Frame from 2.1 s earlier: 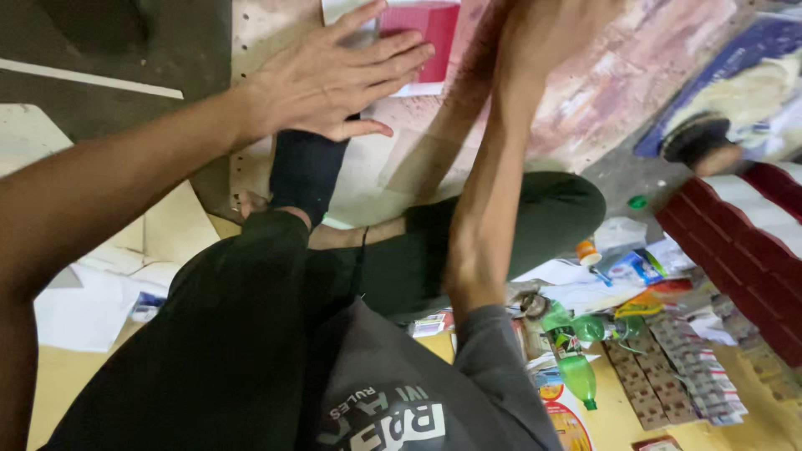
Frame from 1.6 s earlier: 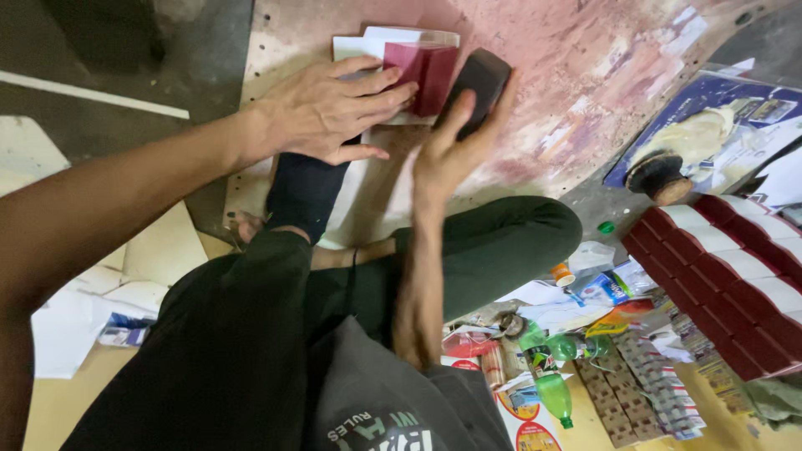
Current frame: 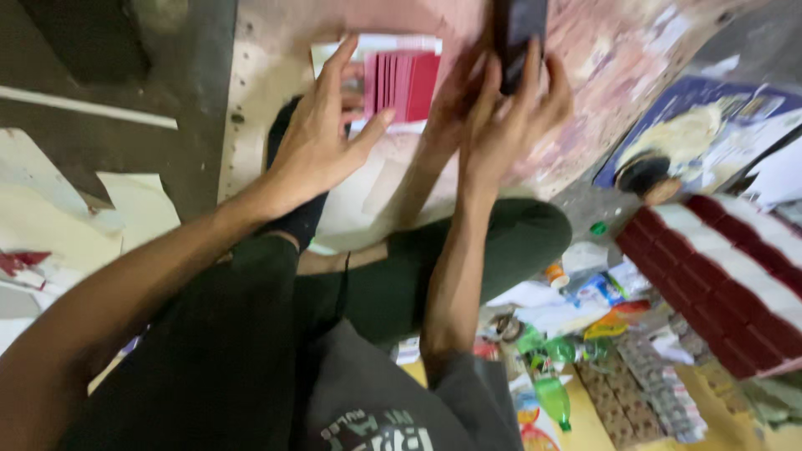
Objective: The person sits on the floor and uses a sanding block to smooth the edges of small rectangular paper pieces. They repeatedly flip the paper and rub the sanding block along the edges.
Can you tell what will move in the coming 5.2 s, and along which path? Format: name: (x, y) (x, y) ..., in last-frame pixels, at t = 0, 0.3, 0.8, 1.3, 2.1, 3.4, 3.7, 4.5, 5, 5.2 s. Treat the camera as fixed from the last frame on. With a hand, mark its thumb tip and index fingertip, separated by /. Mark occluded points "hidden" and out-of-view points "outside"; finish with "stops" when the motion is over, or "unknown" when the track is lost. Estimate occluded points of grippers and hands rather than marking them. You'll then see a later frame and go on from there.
dark rectangular sanding block: (520, 38) (542, 40) stops
stack of red and white paper pieces: (382, 81) (433, 54) outside outside (402, 92) (388, 86) (367, 80) (383, 85) stops
left hand: (391, 123)/(353, 44) (459, 93)/(463, 22) outside unknown
right hand: (468, 84)/(502, 65) (468, 70)/(486, 43) outside outside (394, 124)/(446, 86) (415, 108)/(424, 104) (364, 114)/(371, 106) (399, 113)/(416, 76) (474, 106)/(521, 62) (489, 40)/(543, 14)

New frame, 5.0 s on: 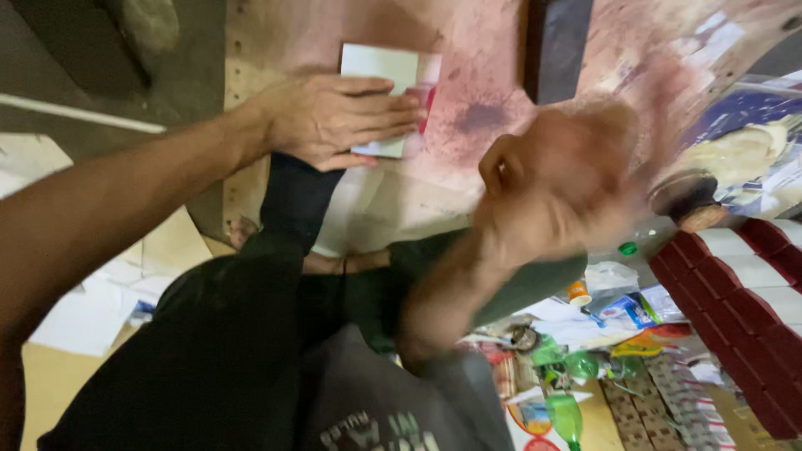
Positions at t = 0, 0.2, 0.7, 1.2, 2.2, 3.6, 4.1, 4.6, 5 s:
dark rectangular sanding block: (555, 48) (555, 48) (555, 48) (555, 48) (555, 48) (471, 103) (447, 94) (402, 107) (563, 73)
stack of red and white paper pieces: (390, 95) (390, 93) (384, 75) (398, 99) (369, 69) (400, 94) (394, 91) (406, 78) (405, 94)
left hand: (370, 162)/(415, 120) (372, 163)/(417, 125) (380, 167)/(419, 121) (384, 174)/(426, 134) (369, 149)/(381, 76) (385, 154)/(394, 70) (381, 161)/(387, 67) (380, 156)/(361, 42) (415, 103)/(425, 47)
right hand: (467, 127)/(516, 81) (491, 51)/(551, 23) (475, 110)/(517, 89) (622, 176)/(654, 156) (408, 126)/(429, 106) (455, 97)/(502, 73) (430, 95)/(477, 69) (407, 109)/(438, 76) (443, 110)/(494, 83)

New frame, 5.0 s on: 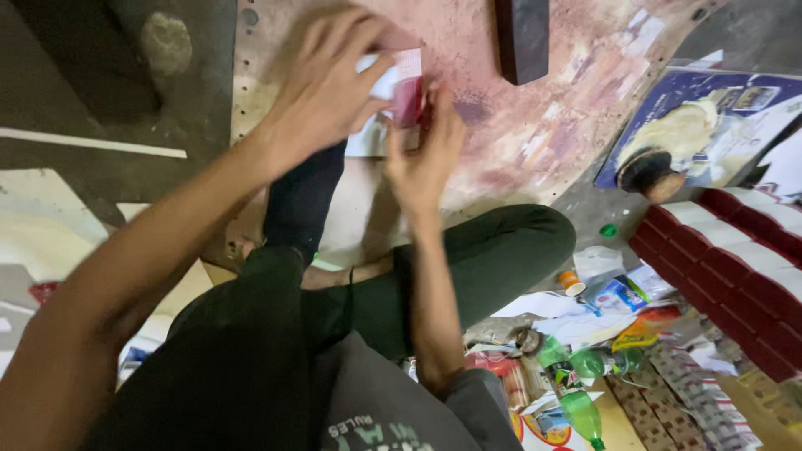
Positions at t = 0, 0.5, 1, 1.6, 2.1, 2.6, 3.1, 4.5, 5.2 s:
stack of red and white paper pieces: (388, 100) (358, 108) (401, 118) (337, 143) (329, 149) (393, 104) (381, 104) (381, 110) (395, 117)
left hand: (398, 108)/(403, 57) (367, 123)/(357, 60) (369, 119)/(380, 96) (288, 190)/(316, 145) (288, 187)/(320, 154) (358, 144)/(373, 109) (363, 133)/(357, 101) (396, 127)/(373, 84) (401, 115)/(391, 94)
right hand: (423, 112)/(466, 82) (380, 130)/(389, 104) (391, 129)/(466, 99) (364, 173)/(391, 139) (352, 195)/(386, 113) (418, 128)/(430, 124) (383, 136)/(386, 128) (483, 109)/(503, 84) (610, 164)/(634, 161)

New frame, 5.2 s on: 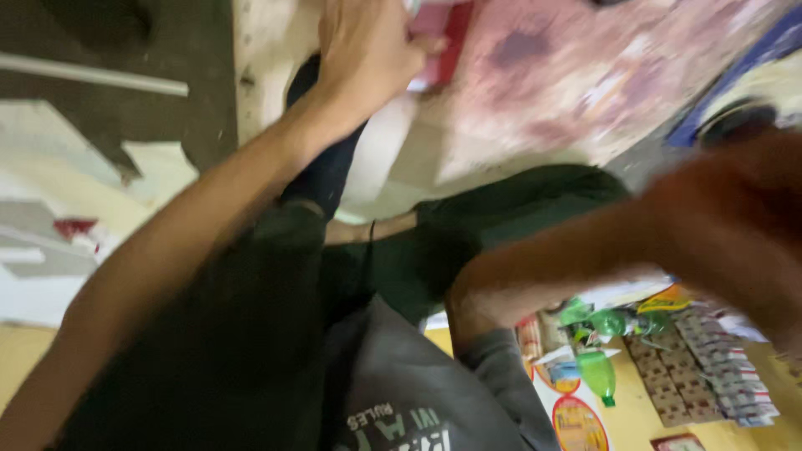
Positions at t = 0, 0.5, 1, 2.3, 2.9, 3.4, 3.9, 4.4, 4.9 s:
dark rectangular sanding block: hidden hidden hidden hidden outside (461, 2) (525, 3) outside outside
stack of red and white paper pieces: (432, 41) (427, 41) (422, 41) (418, 22) (412, 10) outside (413, 16) (406, 11) (422, 80)
right hand: (731, 122)/(771, 118) (526, 87)/(539, 77) (436, 59)/(447, 62) unknown

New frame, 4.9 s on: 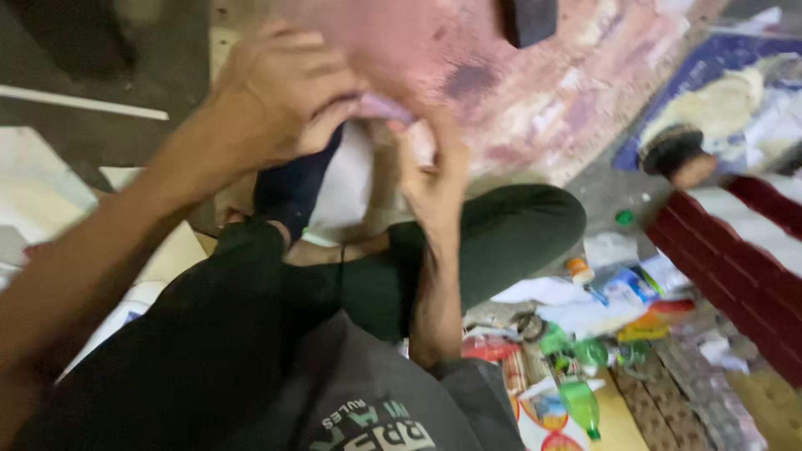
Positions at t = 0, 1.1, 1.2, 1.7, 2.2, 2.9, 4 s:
stack of red and white paper pieces: (382, 110) (368, 103) (370, 95) (367, 104) (323, 126) (328, 125) (336, 65)
left hand: (345, 111)/(344, 83) (352, 111)/(355, 74) (351, 110)/(357, 74) (338, 116)/(333, 62) (298, 133)/(313, 110) (277, 147)/(306, 114) (330, 85)/(312, 60)
right hand: (387, 122)/(407, 91) (400, 127)/(471, 87) (399, 127)/(451, 81) (395, 131)/(403, 95) (355, 175)/(361, 77) (350, 165)/(391, 103) (325, 110)/(334, 93)

